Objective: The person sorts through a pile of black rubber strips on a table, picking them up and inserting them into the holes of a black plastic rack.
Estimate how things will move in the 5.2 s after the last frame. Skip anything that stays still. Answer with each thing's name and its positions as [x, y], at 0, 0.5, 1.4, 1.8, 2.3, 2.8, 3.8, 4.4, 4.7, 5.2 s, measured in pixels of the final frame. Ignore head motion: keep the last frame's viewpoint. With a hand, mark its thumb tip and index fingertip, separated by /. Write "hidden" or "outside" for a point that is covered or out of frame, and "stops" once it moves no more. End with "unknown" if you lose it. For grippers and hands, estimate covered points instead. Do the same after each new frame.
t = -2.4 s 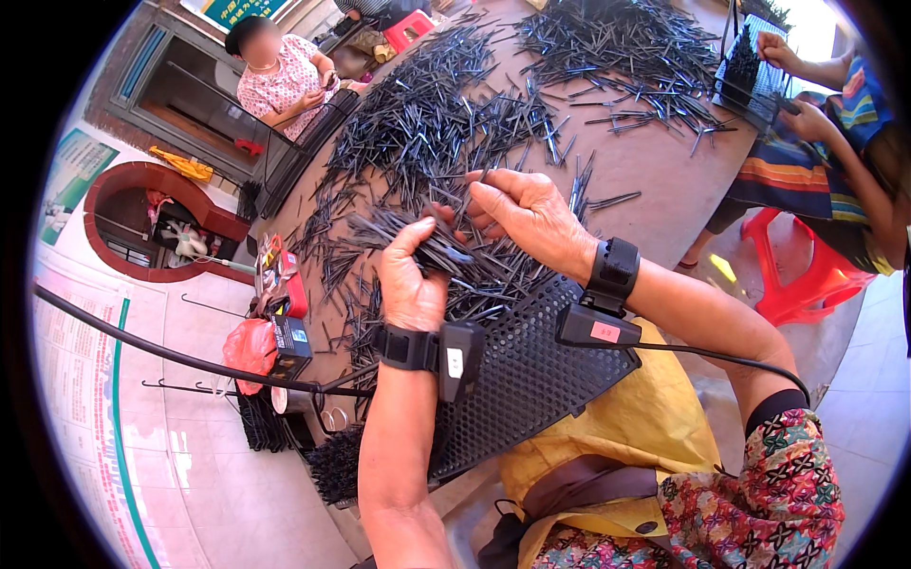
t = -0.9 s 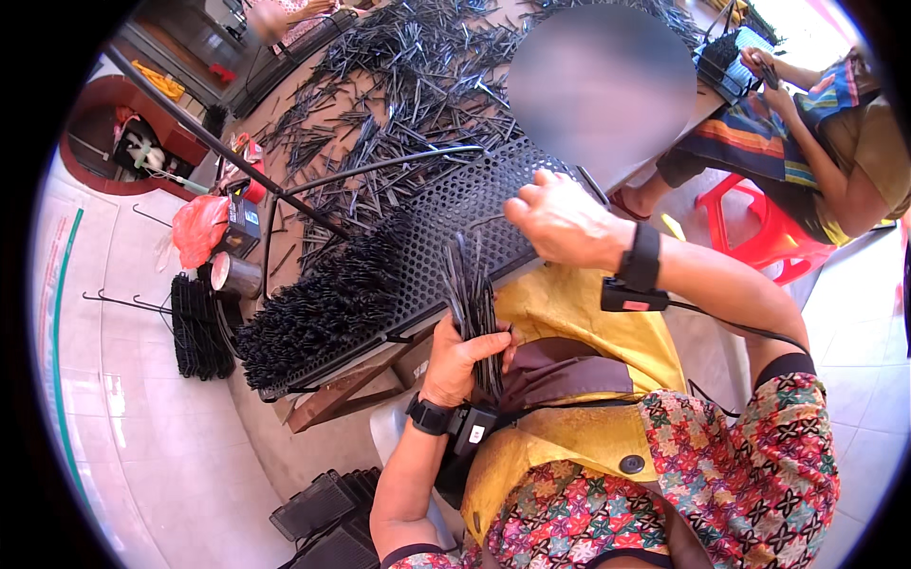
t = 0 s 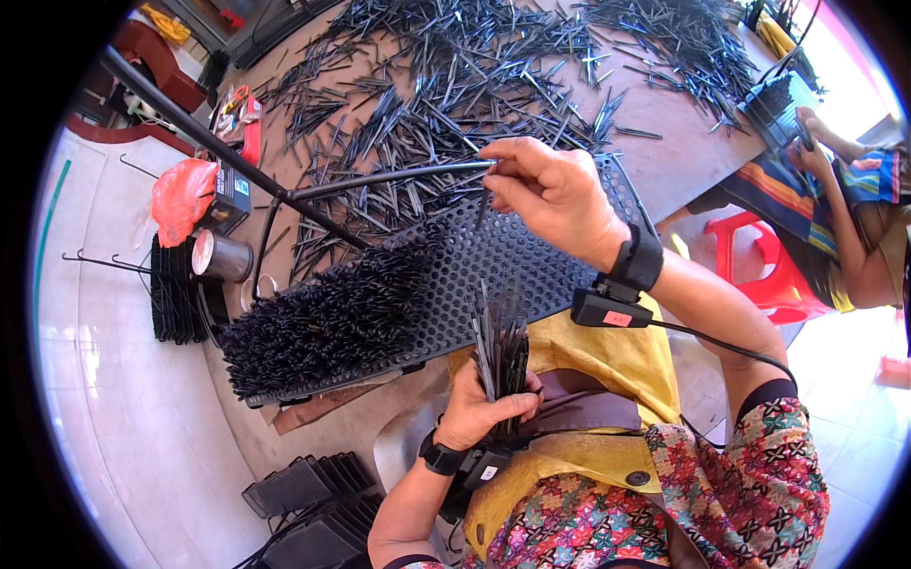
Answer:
black rubber strip: hidden hidden hidden hidden hidden hidden [493, 325] [511, 285] [528, 243] [468, 241]
left hand: [535, 401]/[520, 342] [537, 401]/[527, 362] [536, 399]/[516, 335] [536, 402]/[516, 340] [535, 401]/[517, 337] [537, 400]/[513, 335] [541, 407]/[532, 362] [533, 399]/[511, 334] [531, 402]/[515, 339] [534, 401]/[519, 341]
right hand: [496, 187]/[487, 160] [467, 219]/[437, 199] [506, 161]/[512, 147] [482, 196]/[465, 178] [477, 216]/[453, 203] [500, 268]/[498, 268] [488, 291]/[484, 290] [532, 262]/[516, 234] [537, 309]/[516, 286] [482, 215]/[471, 193]

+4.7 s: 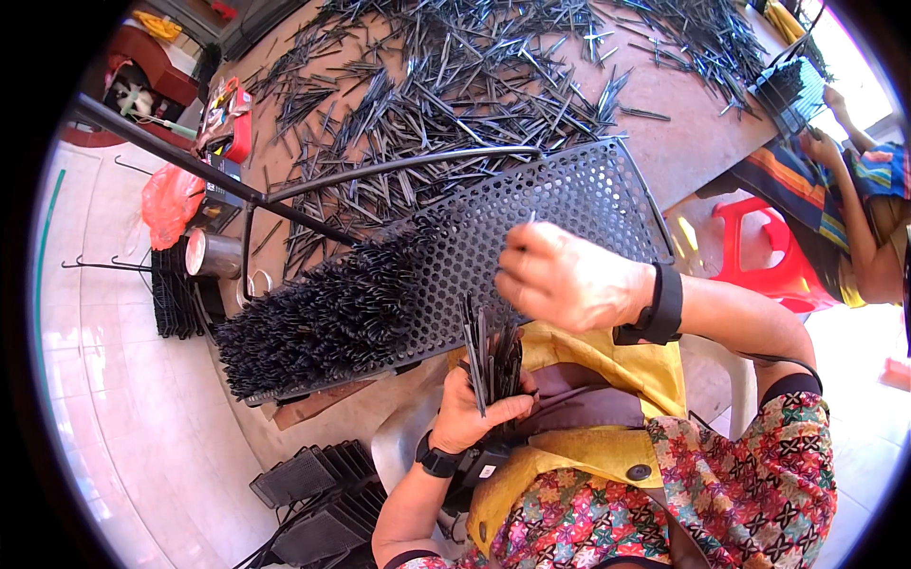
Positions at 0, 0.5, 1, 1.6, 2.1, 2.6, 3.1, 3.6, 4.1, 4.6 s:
bundle of black rubber strips: [492, 358] [499, 355] [503, 357] [504, 357] [508, 365] [511, 364] [499, 361] [492, 360] [480, 362] [484, 360]
black rubber strip: [527, 235] [459, 236] hidden hidden hidden hidden hidden hidden hidden hidden
black rubber strip: hidden hidden hidden hidden [493, 343] [497, 291] [545, 242] [549, 242] [531, 216] [476, 195]
black rubber strip: hidden hidden hidden hidden hidden [504, 303] [546, 246] [573, 247] [575, 276] [575, 276]
left hand: [531, 401]/[515, 334] [535, 400]/[519, 336] [538, 401]/[521, 334] [537, 401]/[527, 358] [539, 399]/[527, 352] [539, 400]/[530, 359] [533, 402]/[518, 340] [529, 398]/[516, 334] [523, 390]/[500, 324] [526, 396]/[507, 329]
right hand: [537, 305]/[514, 281] [475, 208]/[462, 184] [464, 230]/[431, 199] [454, 230]/[442, 206] [492, 299]/[486, 278] [514, 231]/[515, 236] [550, 187]/[560, 192] [564, 185]/[567, 188] [548, 164]/[553, 162] [495, 189]/[489, 171]

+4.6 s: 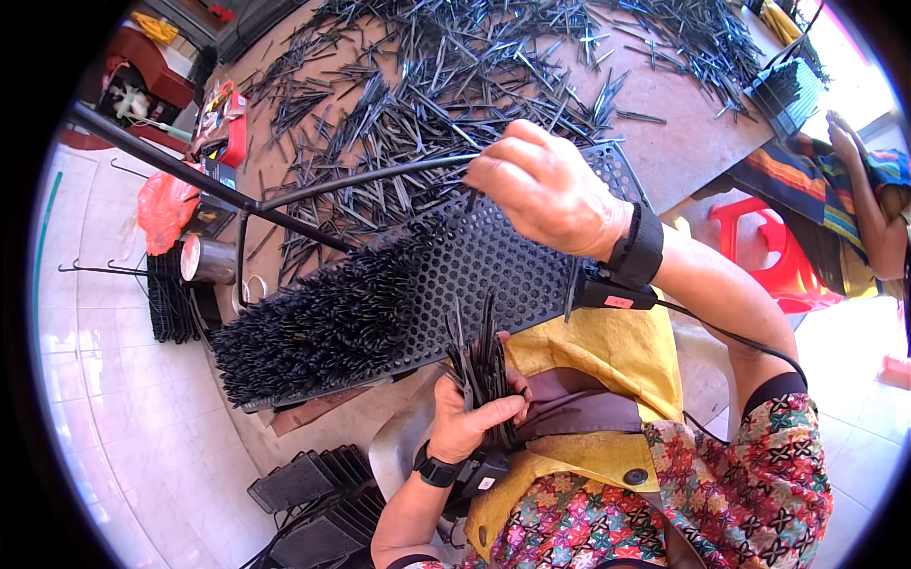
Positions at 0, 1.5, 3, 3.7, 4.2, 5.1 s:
bundle of black rubber strips: [481, 367] [493, 379] stops
black rubber strip: hidden hidden [499, 265] [439, 234] hidden hidden
right hand: [490, 194]/[483, 176] [487, 161]/[498, 149] [528, 222]/[529, 219] [443, 213]/[440, 207] [458, 228]/[436, 209] [518, 223]/[528, 200]

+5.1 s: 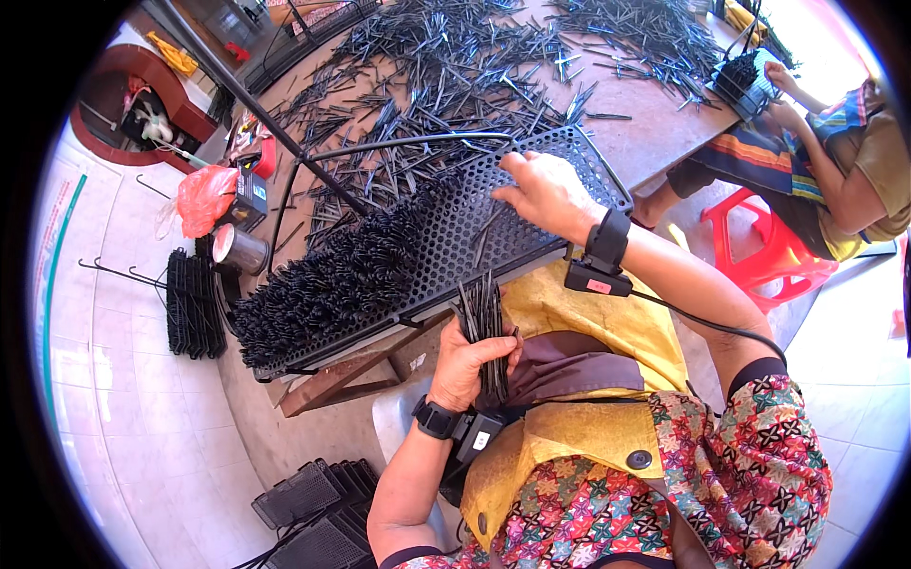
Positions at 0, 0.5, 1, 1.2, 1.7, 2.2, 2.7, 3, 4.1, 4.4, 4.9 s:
black rubber strip: [481, 245] [477, 254] [461, 163] [453, 172] hidden hidden hidden hidden hidden hidden hidden
black rubber strip: [491, 220] [491, 220] [491, 220] [491, 220] [491, 220] [496, 241] [414, 195] hidden hidden hidden hidden
black rubber strip: hidden hidden hidden hidden hidden hidden hidden hidden [498, 312] [503, 235] [436, 188]
left hand: [515, 342]/[501, 293] [514, 347]/[502, 299] [508, 343]/[495, 293] [509, 344]/[496, 295] [509, 343]/[497, 294] [509, 339]/[494, 297] [504, 337]/[488, 304] [506, 338]/[490, 302] [511, 337]/[500, 312] stops
right hand: [503, 192]/[510, 174] [497, 249]/[486, 231] [471, 163]/[454, 139] [462, 165]/[450, 141] [459, 191]/[441, 173] [490, 193]/[498, 185] [439, 176]/[440, 164] [433, 205]/[427, 197] [496, 278]/[499, 275] [507, 197]/[509, 195] [444, 176]/[443, 171]

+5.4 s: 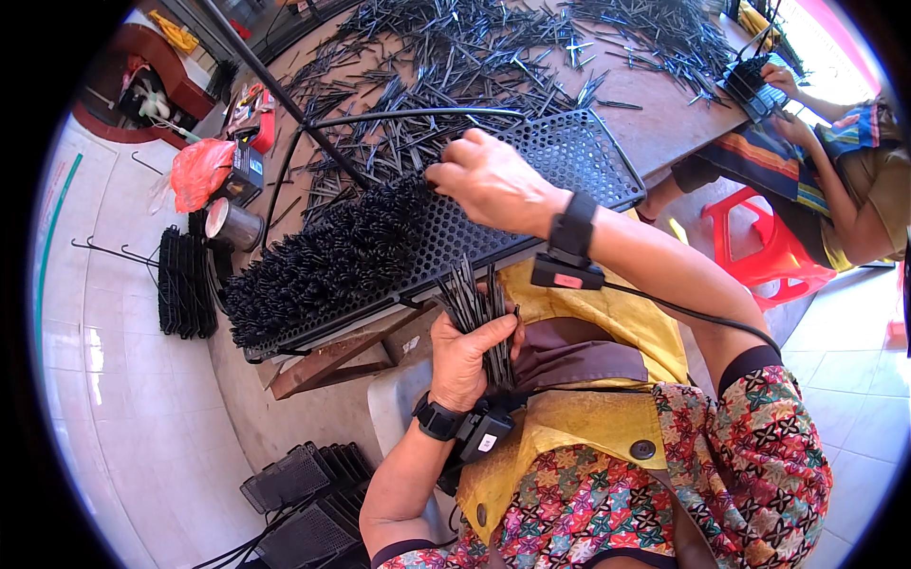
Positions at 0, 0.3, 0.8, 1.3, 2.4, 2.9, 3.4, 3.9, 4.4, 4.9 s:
bundle of black rubber strips: [481, 316] [484, 314] [480, 313] [475, 311] [511, 284] [488, 298] [491, 312] [486, 320] [504, 326] [486, 298]
black rubber strip: hidden [502, 291] [493, 145] hidden hidden hidden hidden hidden hidden hidden
black rubber strip: hidden hidden hidden hidden hidden hidden [528, 294] [551, 212] [488, 135] hidden
left hand: [513, 315]/[505, 301] [516, 312]/[505, 292] [511, 312]/[499, 292] [504, 306]/[495, 288] [551, 281]/[547, 266] [523, 306]/[520, 293] [527, 319]/[521, 299] [525, 328]/[517, 317] [536, 336]/[531, 324] [519, 296]/[517, 289]
right hand: [455, 198]/[449, 182] [500, 260]/[499, 256] [507, 124]/[507, 119] [467, 179]/[450, 164] [526, 265]/[503, 261] [530, 283]/[520, 270] [523, 304]/[512, 287] [556, 190]/[567, 162] [493, 105]/[502, 93] [471, 155]/[497, 144]

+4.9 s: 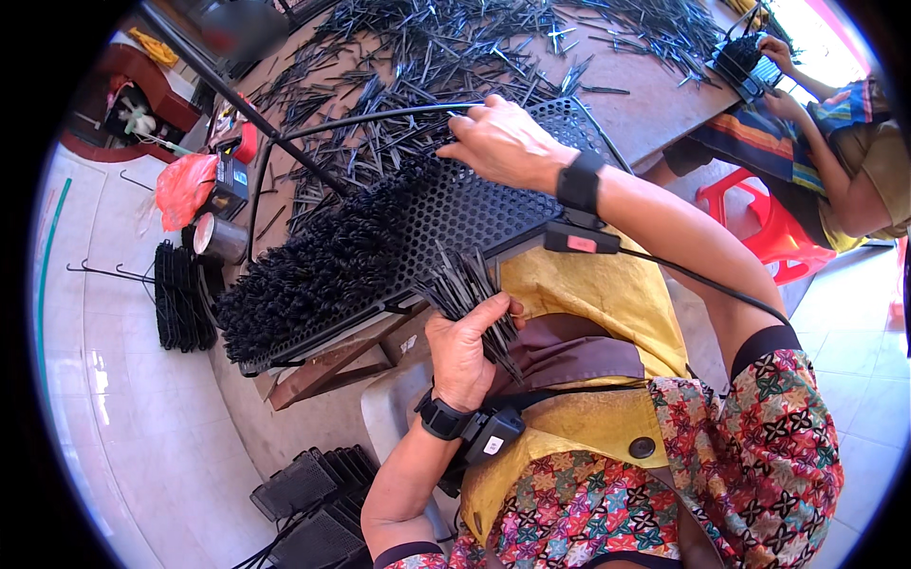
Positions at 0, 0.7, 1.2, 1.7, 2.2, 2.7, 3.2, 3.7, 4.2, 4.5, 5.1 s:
bundle of black rubber strips: [471, 302] [481, 302] [480, 302] [462, 302] [464, 300] [476, 298] [482, 302] [442, 311] [463, 299] [460, 294] [456, 298]
black rubber strip: hidden hidden [519, 286] [467, 143] hidden hidden hidden hidden hidden hidden hidden
left hand: [505, 298]/[502, 290] [516, 307]/[510, 281] [514, 310]/[512, 290] [494, 298]/[489, 289] [499, 299]/[496, 289] [513, 307]/[502, 277] [516, 309]/[507, 281] [461, 284]/[465, 285] [468, 289]/[475, 274] [481, 292]/[482, 278] [489, 297]/[486, 288]
right hand: [448, 154]/[474, 141] [508, 277]/[502, 256] [528, 277]/[515, 261] [482, 107]/[487, 95] [444, 164]/[463, 148] [505, 271]/[491, 251] [507, 291]/[497, 269] [543, 246]/[544, 231] [517, 343]/[502, 325] [510, 277]/[514, 259] [510, 169]/[515, 154]

